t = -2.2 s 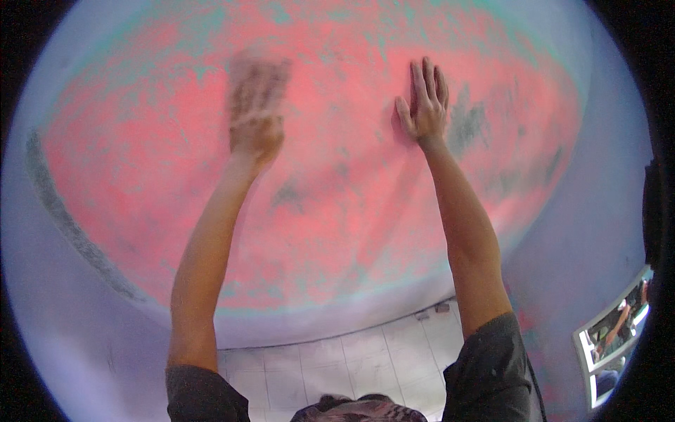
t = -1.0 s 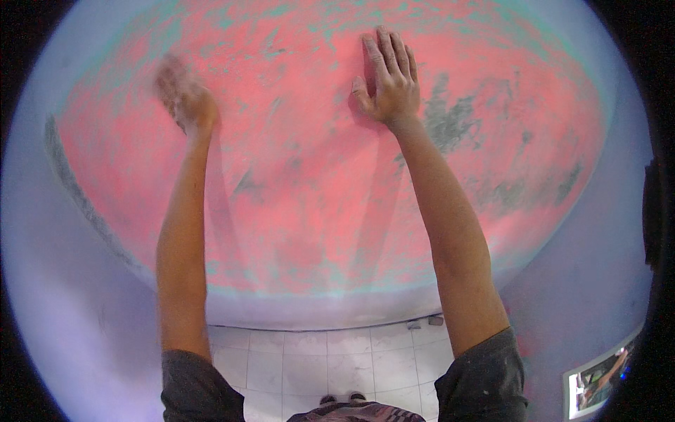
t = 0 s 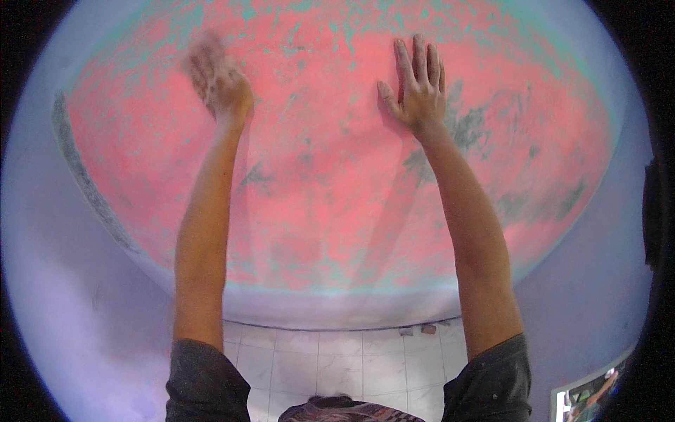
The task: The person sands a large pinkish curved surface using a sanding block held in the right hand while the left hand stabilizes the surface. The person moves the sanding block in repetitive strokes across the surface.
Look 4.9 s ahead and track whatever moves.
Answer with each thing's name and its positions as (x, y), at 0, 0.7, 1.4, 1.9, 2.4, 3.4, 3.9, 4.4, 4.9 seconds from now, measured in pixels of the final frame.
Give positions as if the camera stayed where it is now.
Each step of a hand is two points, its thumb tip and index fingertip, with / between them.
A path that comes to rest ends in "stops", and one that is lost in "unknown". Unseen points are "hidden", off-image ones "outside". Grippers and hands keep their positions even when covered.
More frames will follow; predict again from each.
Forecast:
gray-brown sandpaper sheet: (210, 68) (304, 73) (266, 77) (321, 90) (308, 87) (353, 101) (351, 107) (330, 107) (311, 94)
left hand: (237, 62)/(218, 38) (304, 85)/(306, 52) (285, 80)/(272, 49) (330, 100)/(335, 65) (323, 93)/(318, 58) (360, 110)/(371, 79) (360, 118)/(365, 88) (336, 115)/(341, 86) (322, 98)/(312, 68)
right hand: (382, 81)/(399, 42) (390, 88)/(405, 53) (408, 97)/(421, 61) (412, 107)/(432, 72) (426, 114)/(441, 80) (437, 101)/(458, 70) (435, 114)/(457, 83) (434, 115)/(452, 83) (426, 115)/(443, 83)

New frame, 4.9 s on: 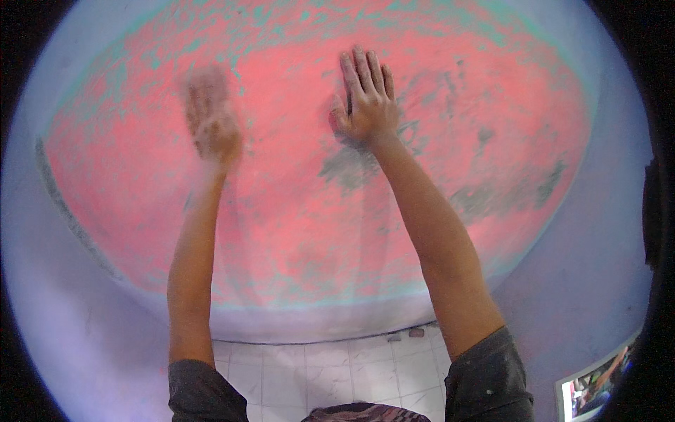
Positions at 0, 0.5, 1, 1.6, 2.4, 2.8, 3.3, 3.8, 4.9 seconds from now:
gray-brown sandpaper sheet: (208, 100) (221, 93) (208, 100) (169, 115) (228, 96) (150, 106) (157, 115) (195, 102) (177, 120)
left hand: (221, 102)/(204, 75) (242, 98)/(231, 69) (227, 101)/(211, 71) (195, 96)/(169, 77) (239, 99)/(224, 65) (182, 84)/(153, 70) (176, 93)/(145, 87) (226, 84)/(202, 62) (198, 103)/(176, 83)
right hand: (333, 95)/(345, 54) (339, 98)/(349, 54) (357, 94)/(368, 51) (369, 99)/(386, 54) (389, 105)/(397, 65) (385, 102)/(395, 62) (387, 104)/(395, 66) (391, 105)/(401, 67) (394, 108)/(402, 71)

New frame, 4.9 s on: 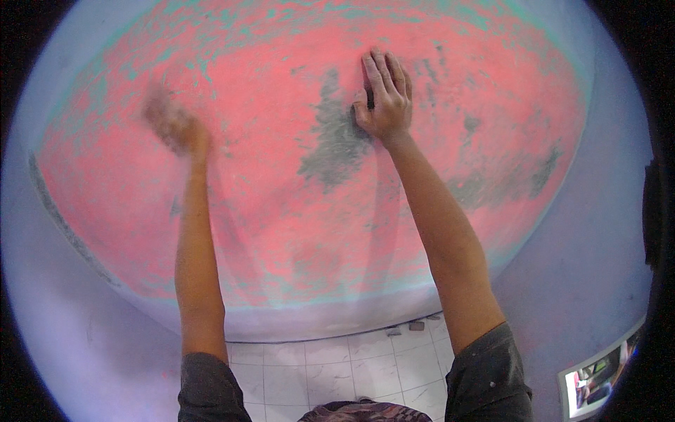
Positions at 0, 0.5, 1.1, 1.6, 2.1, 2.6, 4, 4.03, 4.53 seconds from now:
gray-brown sandpaper sheet: (168, 118) (201, 99) (206, 100) (205, 99) (219, 96) (261, 91) (367, 126) (351, 121) (398, 136)
left hand: (186, 102)/(166, 85) (218, 96)/(204, 69) (226, 95)/(209, 70) (232, 97)/(222, 67) (236, 98)/(225, 69) (285, 95)/(277, 67) (388, 133)/(388, 105) (375, 119)/(366, 90) (410, 137)/(408, 110)
right hand: (366, 93)/(371, 57) (366, 92)/(371, 57) (369, 92)/(373, 57) (357, 93)/(369, 55) (350, 91)/(363, 52) (382, 99)/(393, 62) (467, 138)/(473, 112) (468, 138)/(475, 112) (486, 140)/(501, 115)

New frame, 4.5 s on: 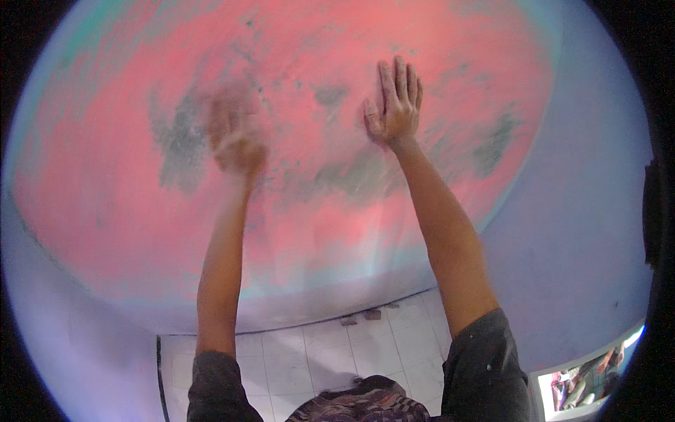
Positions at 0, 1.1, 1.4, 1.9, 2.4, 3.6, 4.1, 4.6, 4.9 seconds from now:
gray-brown sandpaper sheet: (232, 119) (242, 112) (333, 106) (366, 110) (357, 96) (354, 91) (330, 90) (295, 101) (366, 126)
left hand: (252, 117)/(237, 88) (266, 94)/(234, 82) (351, 124)/(347, 96) (371, 127)/(376, 98) (353, 107)/(343, 101) (377, 97)/(374, 65) (367, 96)/(346, 63) (341, 90)/(309, 63) (385, 139)/(379, 104)
right hand: (368, 98)/(384, 62) (422, 104)/(431, 74) (419, 107)/(426, 77) unknown

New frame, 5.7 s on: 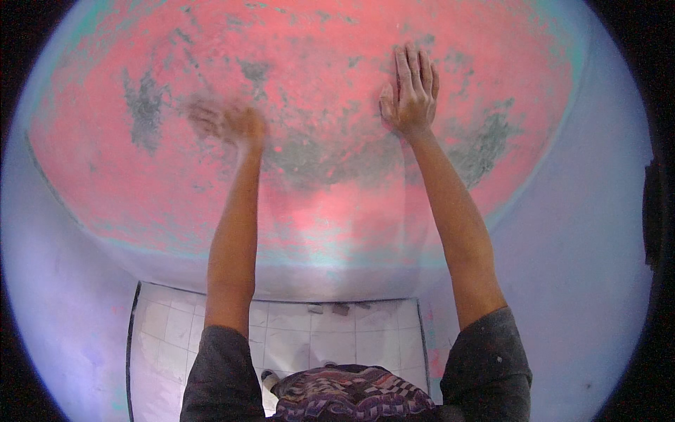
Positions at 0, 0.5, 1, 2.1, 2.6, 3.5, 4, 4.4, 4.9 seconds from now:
gray-brown sandpaper sheet: (214, 118) (227, 76) (267, 64) (343, 59) (356, 79) (286, 78) (299, 65) (339, 64) (321, 62)
left hand: (241, 90)/(200, 94) (259, 60)/(216, 52) (297, 67)/(266, 35) (375, 83)/(362, 39) (382, 114)/(379, 72) (335, 70)/(284, 52) (331, 70)/(293, 43) (367, 87)/(352, 47) (353, 82)/(326, 45)
right hand: (390, 83)/(401, 49) (406, 95)/(421, 61) (409, 99)/(426, 66) (451, 89)/(473, 66) (448, 91)/(473, 70) (426, 83)/(440, 51) (424, 86)/(439, 57) (412, 81)/(429, 47) (398, 83)/(415, 47)

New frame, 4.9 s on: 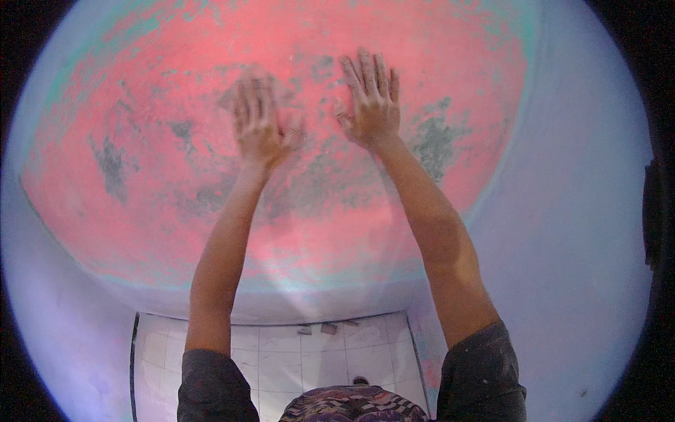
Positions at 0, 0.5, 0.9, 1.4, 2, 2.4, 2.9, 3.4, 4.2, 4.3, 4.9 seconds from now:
gray-brown sandpaper sheet: (251, 96) (195, 111) (231, 104) (220, 105) (237, 114) (310, 124) (292, 148) (289, 138) (251, 135) (205, 130) (200, 137)
left hand: (289, 110)/(253, 77) (235, 94)/(190, 83) (262, 109)/(224, 79) (254, 112)/(219, 80) (272, 120)/(235, 91) (333, 155)/(323, 114) (325, 172)/(306, 134) (325, 158)/(305, 119) (280, 148)/(258, 116) (243, 126)/(205, 109) (243, 127)/(198, 119)
right hand: (337, 102)/(345, 57) (344, 104)/(355, 62) (353, 101)/(362, 60) (361, 110)/(374, 68) (381, 107)/(394, 74) (385, 117)/(395, 86) (383, 135)/(391, 107) (397, 131)/(407, 101) (401, 133)/(410, 104) unknown

